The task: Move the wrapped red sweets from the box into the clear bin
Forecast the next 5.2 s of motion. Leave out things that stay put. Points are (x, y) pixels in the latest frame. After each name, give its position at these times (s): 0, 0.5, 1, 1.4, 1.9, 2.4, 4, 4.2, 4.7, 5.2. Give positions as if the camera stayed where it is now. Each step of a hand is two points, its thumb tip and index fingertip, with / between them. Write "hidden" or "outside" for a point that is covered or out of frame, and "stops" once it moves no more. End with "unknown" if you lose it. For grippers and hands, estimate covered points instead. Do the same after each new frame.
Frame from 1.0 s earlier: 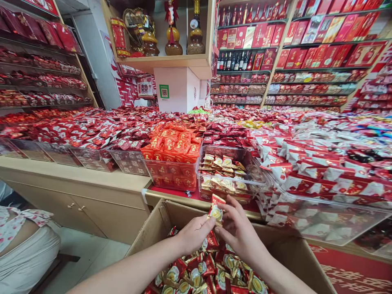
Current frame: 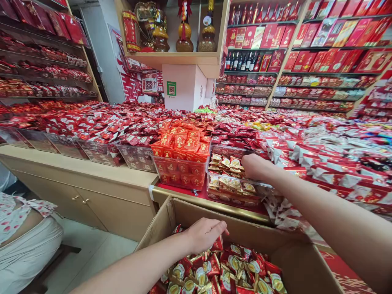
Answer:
left hand: (225, 223)/(228, 236) (225, 226)/(229, 237) (224, 226)/(228, 237) (225, 227)/(228, 238) (225, 229)/(228, 238) (225, 230)/(224, 239) (225, 231)/(222, 241) stops
right hand: (245, 171)/(243, 172) (250, 187)/(251, 184) (249, 198)/(251, 193) (223, 177)/(218, 176) (215, 183)/(209, 180) (221, 153)/(220, 156) (245, 175)/(241, 169) (245, 172)/(242, 167) (244, 165)/(243, 166) (241, 164)/(242, 164)

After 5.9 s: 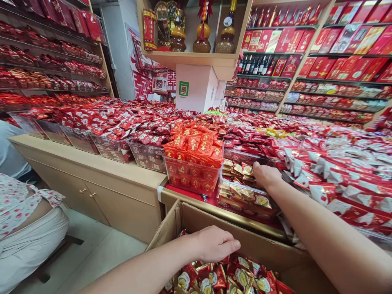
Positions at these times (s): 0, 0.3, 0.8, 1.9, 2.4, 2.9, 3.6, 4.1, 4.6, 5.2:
red and gold wrapped sweet: hidden hidden hidden hidden (231, 239) (238, 240) (244, 230) (244, 231) (245, 231) (245, 227)
left hand: (240, 245)/(231, 256) (240, 246)/(231, 256) (240, 246)/(231, 257) (239, 247)/(231, 256) (236, 245)/(242, 229) (241, 229)/(240, 212) (249, 238)/(248, 225) (246, 238)/(246, 226) (249, 241)/(247, 222) (242, 239)/(239, 216)
right hand: (257, 176)/(256, 170) (259, 177)/(257, 170) (257, 180)/(255, 171) (259, 178)/(256, 170) (251, 186)/(248, 187) (239, 239)/(237, 246) (251, 228)/(251, 240) (250, 228)/(251, 240) (253, 227)/(254, 239) (246, 235)/(240, 231)

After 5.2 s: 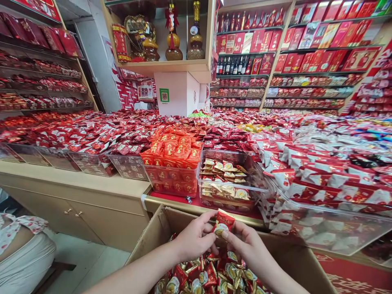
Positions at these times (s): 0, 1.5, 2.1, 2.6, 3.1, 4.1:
left hand: (220, 237)/(219, 214) (218, 257)/(226, 250) (214, 260)/(220, 249) outside/(200, 268) outside/(196, 289) (217, 227)/(216, 216)
right hand: (222, 232)/(219, 230) (211, 160)/(216, 160) (210, 159)/(214, 162) (200, 166)/(199, 167) unknown

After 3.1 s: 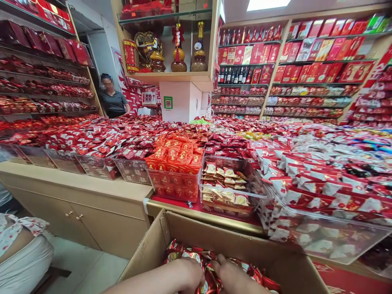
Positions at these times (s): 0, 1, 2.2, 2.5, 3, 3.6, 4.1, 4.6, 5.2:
left hand: outside (218, 231)/(217, 220) (209, 217)/(211, 230) (211, 222)/(213, 233) (206, 284)/(206, 265) outside outside/(192, 290) (212, 264)/(214, 252) (215, 238)/(214, 238)

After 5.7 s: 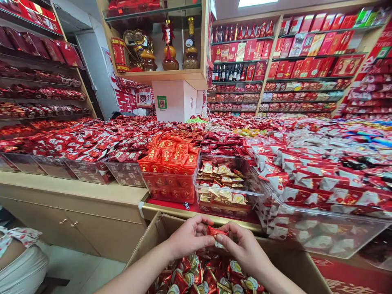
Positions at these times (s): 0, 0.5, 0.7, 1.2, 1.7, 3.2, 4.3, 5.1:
left hand: (217, 239)/(213, 228) (214, 231)/(210, 216) (214, 230)/(211, 215) (213, 227)/(208, 226) (216, 234)/(212, 227) (204, 215)/(206, 217) (208, 229)/(209, 227) (208, 230)/(210, 228)
right hand: (218, 235)/(219, 238) (224, 224)/(224, 235) (222, 225)/(221, 232) (219, 236)/(220, 233) (219, 245)/(218, 241) (227, 246)/(221, 245) (220, 169)/(219, 169) (212, 181)/(208, 179)

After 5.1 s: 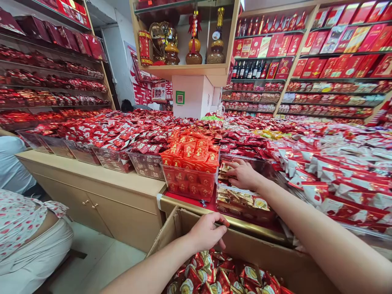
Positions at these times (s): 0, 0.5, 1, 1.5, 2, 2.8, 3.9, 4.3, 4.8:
red and gold wrapped sweets: hidden hidden hidden hidden (228, 270) (232, 241) (227, 248) (228, 244) (229, 243)
left hand: (227, 228)/(228, 226) (228, 229)/(229, 227) outside/(219, 271) outside (234, 290)/(229, 275) (240, 260)/(237, 254) (233, 271)/(225, 256) (235, 267)/(229, 253) (236, 264)/(231, 251)
right hand: (231, 179)/(226, 178) (228, 164)/(229, 167) (236, 285)/(231, 270) (239, 288)/(227, 280) (236, 273)/(235, 271) (236, 246)/(242, 250) (235, 254)/(241, 258) (237, 248)/(244, 256) (237, 248)/(245, 256)

